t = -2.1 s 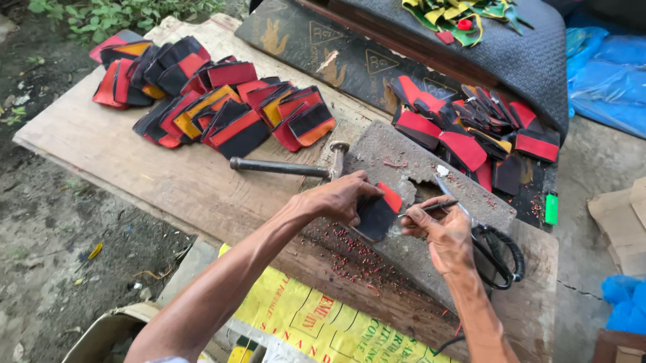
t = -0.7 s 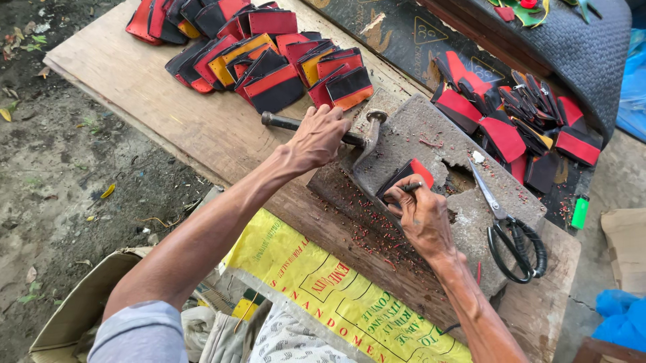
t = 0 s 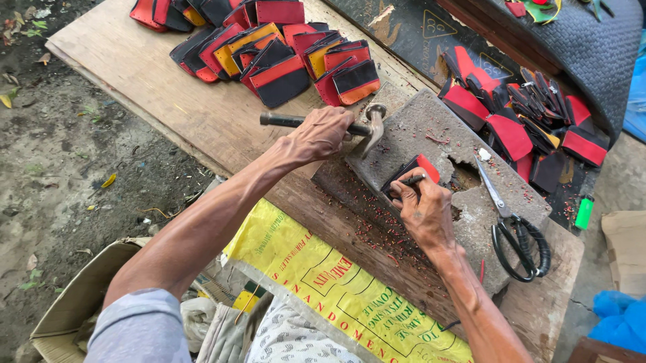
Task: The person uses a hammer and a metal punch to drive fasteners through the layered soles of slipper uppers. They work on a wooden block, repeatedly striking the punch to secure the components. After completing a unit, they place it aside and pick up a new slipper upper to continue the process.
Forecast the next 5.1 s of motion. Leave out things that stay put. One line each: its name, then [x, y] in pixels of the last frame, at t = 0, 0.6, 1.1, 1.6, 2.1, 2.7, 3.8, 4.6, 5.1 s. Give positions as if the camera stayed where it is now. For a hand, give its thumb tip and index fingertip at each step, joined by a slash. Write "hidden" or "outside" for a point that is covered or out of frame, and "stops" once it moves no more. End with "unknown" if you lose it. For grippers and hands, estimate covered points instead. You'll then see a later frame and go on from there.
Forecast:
claw hammer: [355, 129] [405, 151] [468, 76] [410, 139] [407, 134] [435, 135] [419, 151] [424, 165] [469, 144]
thin metal punch: [411, 180] [401, 180] [404, 177] [416, 179] [415, 180] [408, 183] [420, 183] [427, 192] [417, 194]
black and red leather piece: [413, 173] [413, 179] [411, 175] [409, 177] [409, 175] [415, 173] [413, 180] [410, 193] [421, 187]
left hand: [343, 132]/[344, 126] [408, 161]/[385, 161] [451, 109]/[434, 105] [413, 151]/[389, 149] [411, 151]/[387, 145] [436, 150]/[415, 144] [422, 168]/[394, 157] [419, 179]/[394, 174] [471, 163]/[447, 155]
right hand: [397, 181]/[398, 186] [391, 183]/[394, 185] [392, 180]/[395, 187] [401, 179]/[402, 186] [400, 182]/[401, 189] [395, 183]/[396, 188] [405, 186]/[405, 191] [412, 191]/[408, 195] [404, 196]/[405, 201]

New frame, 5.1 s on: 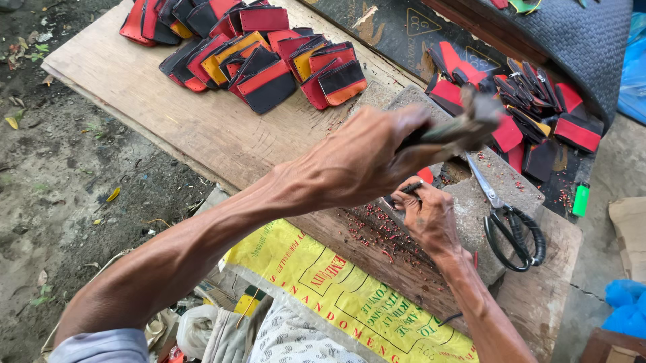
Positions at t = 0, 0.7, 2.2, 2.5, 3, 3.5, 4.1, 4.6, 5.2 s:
claw hammer: [446, 133] [413, 159] [474, 114] [472, 129] [406, 170] [367, 146] [373, 145] stops
thin metal punch: [411, 189] [421, 190] hidden hidden [417, 191] [458, 185] [476, 189] [411, 169] [406, 171]
black and red leather piece: [414, 182] [407, 189] hidden hidden [410, 193] [409, 180] [408, 185] [394, 170] [393, 170]
left hand: [448, 152]/[428, 145] [411, 175]/[385, 170] [452, 152]/[436, 147] [463, 151]/[440, 147] [396, 187]/[376, 189] [373, 168]/[365, 159] [377, 174]/[374, 147] [375, 173]/[374, 149] [372, 173]/[376, 154]
right hand: [398, 191]/[400, 196] [409, 192]/[406, 196] [407, 194]/[405, 203] [407, 194]/[408, 204] [410, 191]/[408, 185] [446, 181]/[444, 190] [462, 184]/[458, 187] [397, 169]/[395, 173] [393, 173]/[391, 173]

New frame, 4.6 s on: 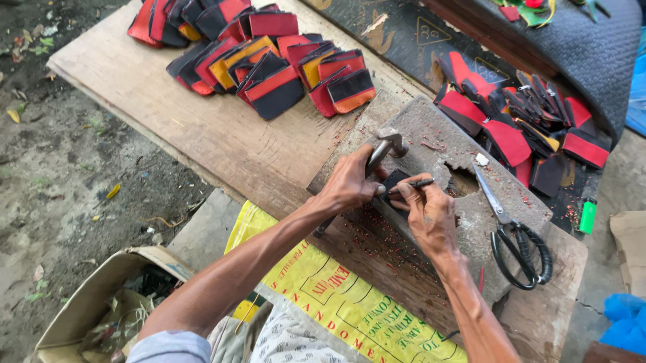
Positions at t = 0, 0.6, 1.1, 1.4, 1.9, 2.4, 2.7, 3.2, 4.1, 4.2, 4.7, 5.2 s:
claw hammer: [378, 155] [378, 158] [380, 152] [390, 136] [448, 80] [394, 161] [389, 162] [410, 159] [404, 163] [402, 168] [408, 162] [453, 152]
thin metal punch: [416, 185] [411, 186] [407, 187] [405, 186] [398, 182] [410, 182] [411, 184] [403, 187] [413, 186] [417, 186] [411, 190] [412, 195]
black and red leather piece: [399, 185] [398, 185] [396, 186] [392, 186] [392, 187] [391, 188] [392, 190] [393, 192] [394, 195] stops
left hand: [379, 186]/[378, 162] [375, 186]/[380, 167] [384, 174]/[371, 167] [396, 152]/[374, 153] [433, 126]/[415, 115] [392, 174]/[371, 170] [387, 177]/[364, 172] [406, 173]/[382, 170] [397, 181]/[376, 176] [402, 180]/[375, 176] [412, 179]/[384, 172] [453, 173]/[439, 159]
right hand: [401, 184]/[399, 188] [397, 188]/[395, 188] [398, 189]/[395, 189] [393, 189]/[389, 191] [392, 187]/[391, 186] [396, 181]/[396, 183] [399, 185]/[399, 189] [394, 192]/[397, 195] [405, 185]/[407, 185] [405, 188]/[406, 186] [399, 192]/[397, 194] [403, 201]/[402, 201]

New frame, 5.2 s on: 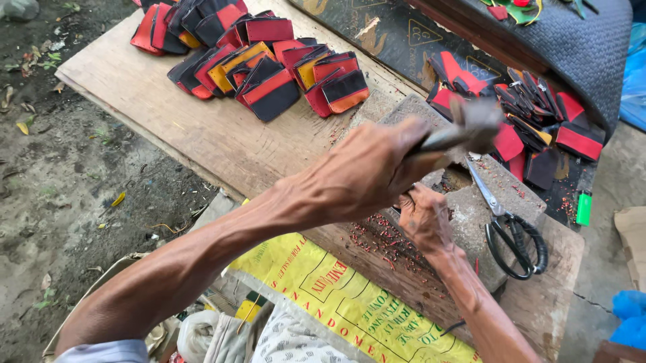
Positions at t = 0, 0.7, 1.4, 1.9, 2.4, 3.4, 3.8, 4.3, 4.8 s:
claw hammer: [442, 139] [377, 175] [370, 159] [378, 158] [407, 148] [377, 181] [372, 175] [392, 154] [460, 113]
thin metal punch: [409, 189] [421, 183] [407, 178] [407, 178] [406, 179] [417, 186] [414, 184] stops
left hand: [442, 158]/[429, 147] [371, 188]/[352, 179] [368, 171]/[349, 170] [373, 171]/[352, 168] [401, 163]/[380, 159] [370, 195]/[355, 187] [365, 187]/[352, 182] [391, 170]/[369, 166] [459, 154]/[442, 151]
right hand: [401, 194]/[400, 194] [415, 176]/[410, 181] [400, 180]/[397, 181] [396, 182]/[397, 181] [398, 181]/[395, 186] [404, 184]/[403, 187] [402, 186]/[398, 186] [397, 187]/[398, 188] [396, 197]/[398, 193]

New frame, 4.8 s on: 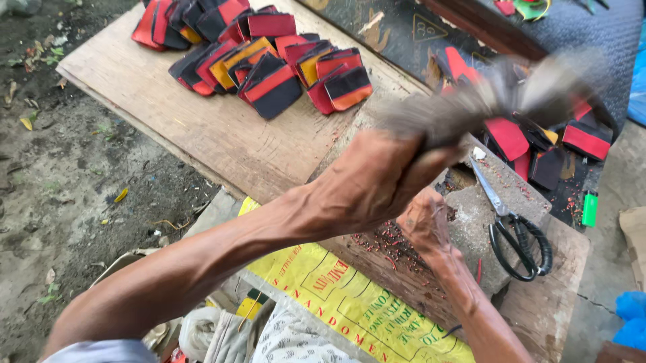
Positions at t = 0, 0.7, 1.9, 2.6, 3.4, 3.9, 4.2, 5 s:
claw hammer: [459, 111] [394, 162] [379, 178] [373, 162] [400, 154] [467, 64] [405, 170] [436, 148]
thin metal punch: [414, 185] [417, 185] [427, 182] [414, 186] [405, 183] [409, 187] [412, 189] hidden
left hand: [458, 152]/[442, 149] [390, 176]/[373, 174] [369, 192]/[359, 185] [367, 176]/[353, 178] [395, 170]/[370, 170] [448, 123]/[434, 115] [394, 180]/[377, 174] [421, 169]/[401, 168]
right hand: [398, 197]/[400, 193] [405, 187]/[404, 191] [415, 180]/[409, 186] [402, 186]/[400, 190] [394, 186]/[398, 189] [404, 187]/[400, 186] [399, 190]/[404, 192] [405, 190]/[403, 192]

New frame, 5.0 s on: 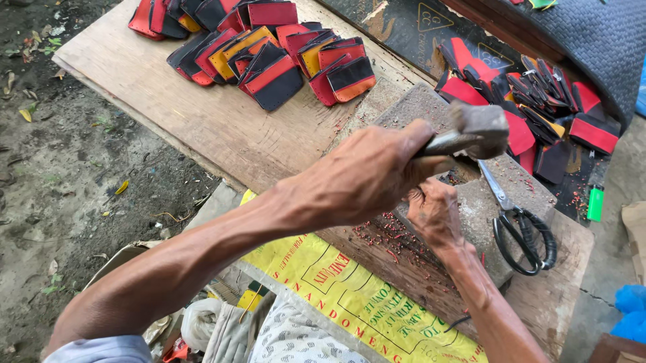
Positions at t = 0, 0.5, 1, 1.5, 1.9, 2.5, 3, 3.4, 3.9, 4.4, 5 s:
claw hammer: [446, 143] [470, 72] [381, 161] [393, 142] [403, 142] [446, 148] [412, 157] [379, 161] [390, 150] [379, 134] [417, 149]
thin metal punch: hidden hidden [422, 176] [424, 182] [424, 182] [418, 183] [422, 180] [452, 184] [419, 178] [415, 173] hidden
black and red leather piece: hidden hidden [409, 170] [417, 174] [419, 174] [411, 191] [418, 180] [412, 174] [412, 168] [412, 169] [401, 189]
left hand: [429, 165]/[408, 164] [471, 131]/[460, 110] [375, 175]/[357, 170] [391, 151]/[371, 149] [402, 158]/[377, 150] [445, 159]/[421, 159] [406, 168]/[379, 168] [376, 172]/[359, 170] [385, 158]/[368, 158] [378, 147]/[351, 149] [415, 165]/[386, 159]
right hand: [409, 185]/[408, 188] [407, 190]/[410, 188] [410, 178]/[412, 184] [412, 181]/[413, 185] [410, 182]/[412, 185] [409, 186]/[416, 193] [411, 183]/[415, 191] [445, 179]/[437, 186] [408, 175]/[405, 178] [406, 172]/[405, 175] [404, 176]/[409, 183]

